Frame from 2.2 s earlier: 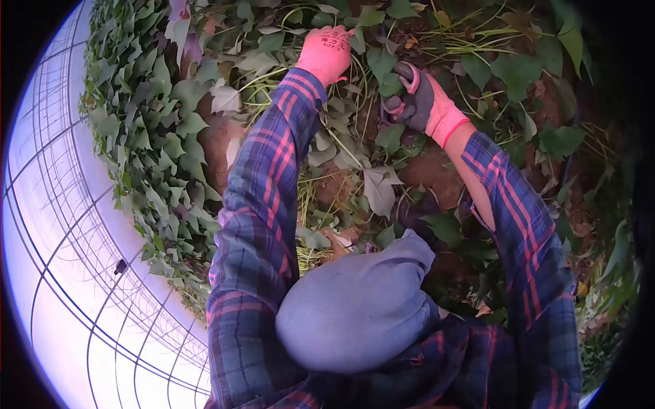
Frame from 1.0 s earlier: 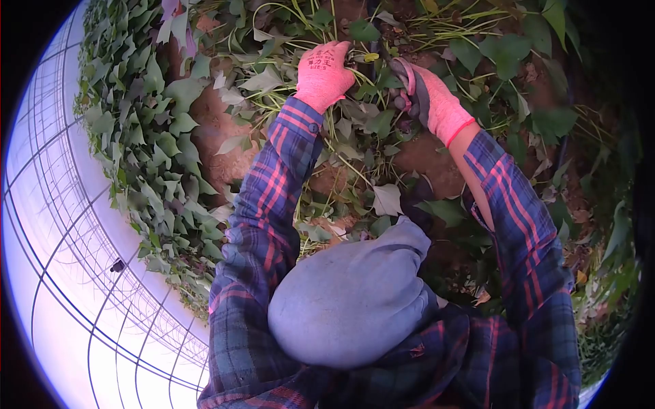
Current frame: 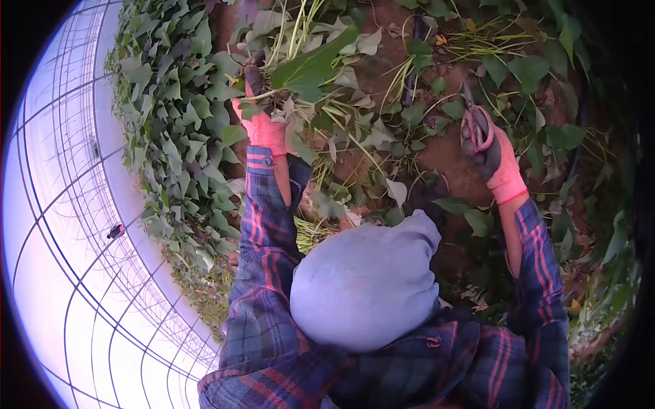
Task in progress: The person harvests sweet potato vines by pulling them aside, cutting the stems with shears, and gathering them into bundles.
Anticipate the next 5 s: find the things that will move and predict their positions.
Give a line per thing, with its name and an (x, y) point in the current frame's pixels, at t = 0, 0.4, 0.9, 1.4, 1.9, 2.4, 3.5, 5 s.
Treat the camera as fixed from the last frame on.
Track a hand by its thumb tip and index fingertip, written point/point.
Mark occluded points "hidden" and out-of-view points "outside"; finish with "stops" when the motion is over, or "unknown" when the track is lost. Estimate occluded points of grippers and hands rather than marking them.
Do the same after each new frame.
pink-handled shears: (474, 118) (506, 192) (497, 205) (574, 287) (590, 243) (587, 247) (584, 250) (603, 259)
bundle of sweet potato vines: (307, 82) (248, 135) (240, 135) (355, 174) (577, 260) (562, 206) (558, 188) (483, 143)
left hand: (268, 77)/(259, 67) (207, 179)/(187, 165) (279, 113)/(263, 100) (355, 106)/(346, 44) (560, 288)/(576, 279) (586, 205)/(603, 183) (582, 211)/(587, 200) outside
right hand: (482, 113)/(469, 117) (514, 191)/(500, 184) (504, 208)/(494, 200) (578, 280)/(571, 282) (595, 241)/(597, 235) (586, 251)/(583, 241) (585, 255)/(584, 243) (597, 247)/(598, 231)

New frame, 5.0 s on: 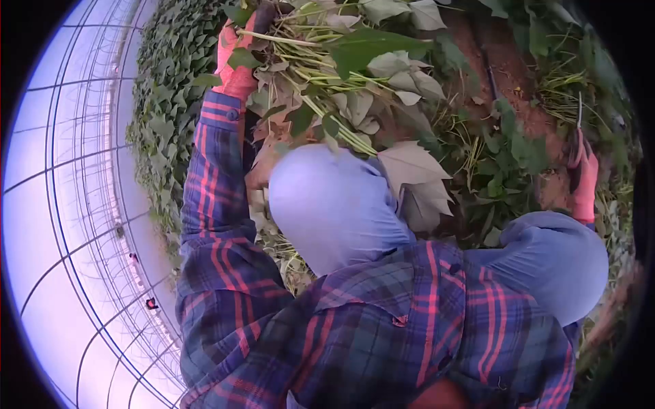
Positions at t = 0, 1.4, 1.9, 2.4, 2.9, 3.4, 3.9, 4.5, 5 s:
pink-handled shears: (579, 141) (594, 194) (561, 141) (560, 133) (561, 120) (558, 120) (564, 109) (557, 128) (572, 148)
bundle of sweet potato vines: hidden hidden hidden (525, 40) (495, 45) (502, 44) (512, 42) (520, 48) (528, 38)
left hand: (254, 28)/(262, 17) (331, 163)/(333, 153) (528, 86)/(530, 83) (526, 84)/(533, 80) (527, 86)/(521, 82) (534, 87)/(532, 75) (533, 88)/(549, 75) (525, 82)/(533, 73) (521, 76)/(521, 53)
right hand: (564, 134)/(557, 123) (596, 207)/(598, 185) (562, 142)/(554, 140) (557, 135)/(553, 133) (564, 115)/(562, 125) (558, 111)/(554, 120) (565, 102)/(566, 106) (557, 118)/(552, 118) (575, 144)/(568, 147)

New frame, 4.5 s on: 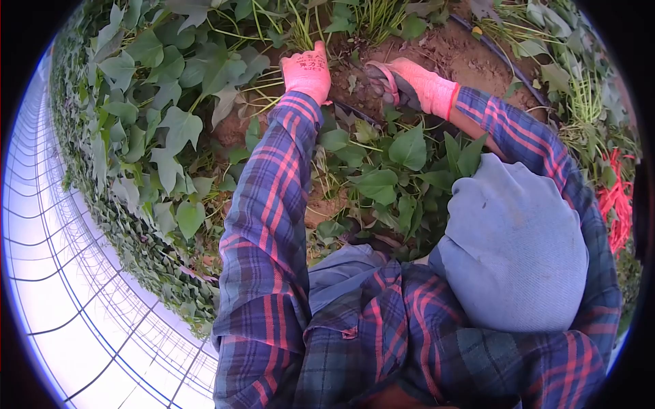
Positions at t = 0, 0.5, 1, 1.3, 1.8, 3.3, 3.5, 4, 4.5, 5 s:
pink-handled shears: (379, 76) (405, 84) (395, 87) (358, 98) (381, 70) (378, 61) (375, 69) (379, 58) (381, 75) (389, 48)
bundle of sweet potato vines: (281, 56) (265, 63) (156, 159) (234, 175) (298, 145) (288, 142) (329, 125) (325, 114) (299, 75) (293, 76)
left hand: (320, 74)/(315, 54) (301, 105)/(280, 81) (111, 227)/(112, 207) (190, 225)/(185, 212) (259, 155)/(250, 139) (287, 129)/(280, 126) (351, 90)/(342, 72) (349, 88)/(340, 78) (355, 44)/(350, 28) (346, 42)/(332, 32)
right hand: (369, 70)/(366, 75) (403, 78)/(401, 89) (399, 101)/(385, 93) (360, 92)/(349, 101) (396, 75)/(368, 74) (392, 73)/(391, 61) (399, 84)/(387, 62) (387, 68)/(394, 61) (391, 86)/(390, 73) (383, 49)/(374, 53)

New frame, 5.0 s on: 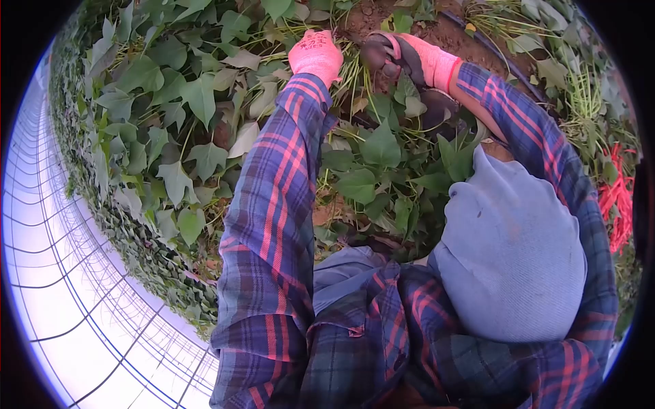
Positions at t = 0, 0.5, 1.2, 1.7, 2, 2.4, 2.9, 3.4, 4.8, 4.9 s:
pink-handled shears: (381, 49) (378, 48) (372, 36) (359, 40) (364, 42) outside (372, 7) (311, 182) (367, 51) (367, 55)
bundle of sweet potato vines: (287, 82) (284, 81) (281, 91) (277, 93) (279, 79) (288, 108) (267, 140) (319, 166) (333, 101) (329, 103)
left hand: (338, 46)/(324, 36) (329, 40)/(315, 39) (331, 50)/(317, 44) (330, 48)/(317, 43) (326, 40)/(317, 29) (320, 70)/(303, 60) (260, 100)/(257, 86) (318, 126)/(323, 107) (329, 61)/(318, 58) (324, 61)/(316, 59)
right hand: (375, 51)/(366, 55) (375, 37)/(365, 44) (378, 42)/(382, 40) (369, 47)/(370, 42) (371, 52)/(378, 42) (346, 4)/outside (382, 16)/(380, 3) (332, 178)/(298, 168) (356, 42)/(370, 54) (358, 46)/(365, 58)

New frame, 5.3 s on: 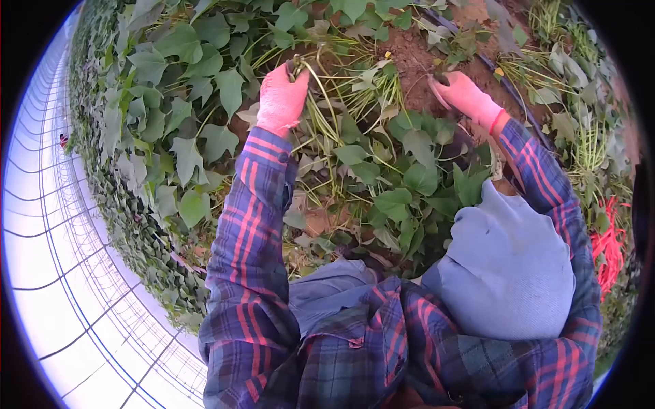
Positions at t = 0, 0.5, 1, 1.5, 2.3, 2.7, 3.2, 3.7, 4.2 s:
pink-handled shears: (434, 84) (408, 64) (441, 81) (468, 126) (362, 71) (387, 13) (354, 1) outside outside
bundle of sweet potato vines: (312, 128) (246, 173) (262, 211) (257, 295) (310, 212) (301, 182) (338, 62) (337, 82) (344, 81)
left hand: (308, 72)/(298, 70) (184, 132)/(191, 126) (216, 178)/(212, 152) (198, 289)/(202, 257) (294, 174)/(303, 171) (299, 145)/(308, 140) (322, 9)/(314, 9) (308, 28)/(298, 36) (320, 29)/(309, 33)
right hand: (427, 83)/(435, 95) (400, 66)/(403, 70) (437, 73)/(429, 73) (472, 143)/(455, 106) (361, 70)/(359, 73) (376, 6)/(380, 17) (352, 5)/outside outside outside

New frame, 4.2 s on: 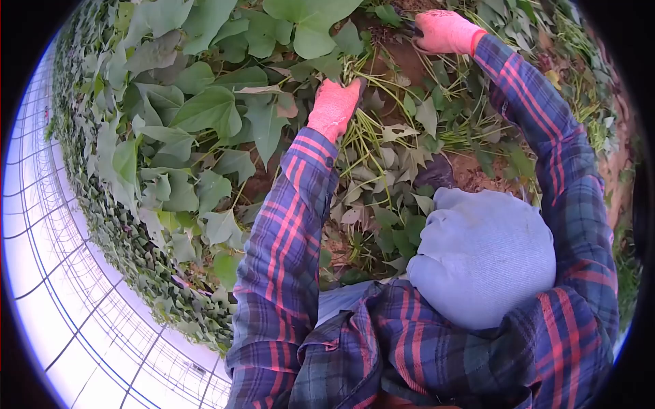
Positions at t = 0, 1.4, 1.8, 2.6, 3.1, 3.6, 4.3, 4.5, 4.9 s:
pink-handled shears: (411, 28) (407, 96) (435, 38) (398, 2) (383, 52) (337, 7) (344, 8) (358, 18) (286, 75)
bundle of sweet potato vines: (368, 143) (340, 182) (336, 205) (281, 134) (275, 161) (277, 166) (287, 177) (298, 191) (306, 180)
left hand: (357, 83)/(340, 78) (305, 136)/(312, 135) (331, 164)/(332, 151) (246, 75)/(235, 80) (234, 112)/(233, 113) (245, 121)/(234, 113) (257, 141)/(247, 134) (264, 162)/(255, 158) (287, 130)/(279, 122)
right hand: (417, 38)/(426, 28) (404, 98)/(411, 100) (430, 33)/(425, 37) outside/(392, 5) (384, 52)/(385, 55) (333, 9)/(329, 9) (334, 4)/(335, 15) (361, 9)/(347, 14) (288, 79)/(293, 75)

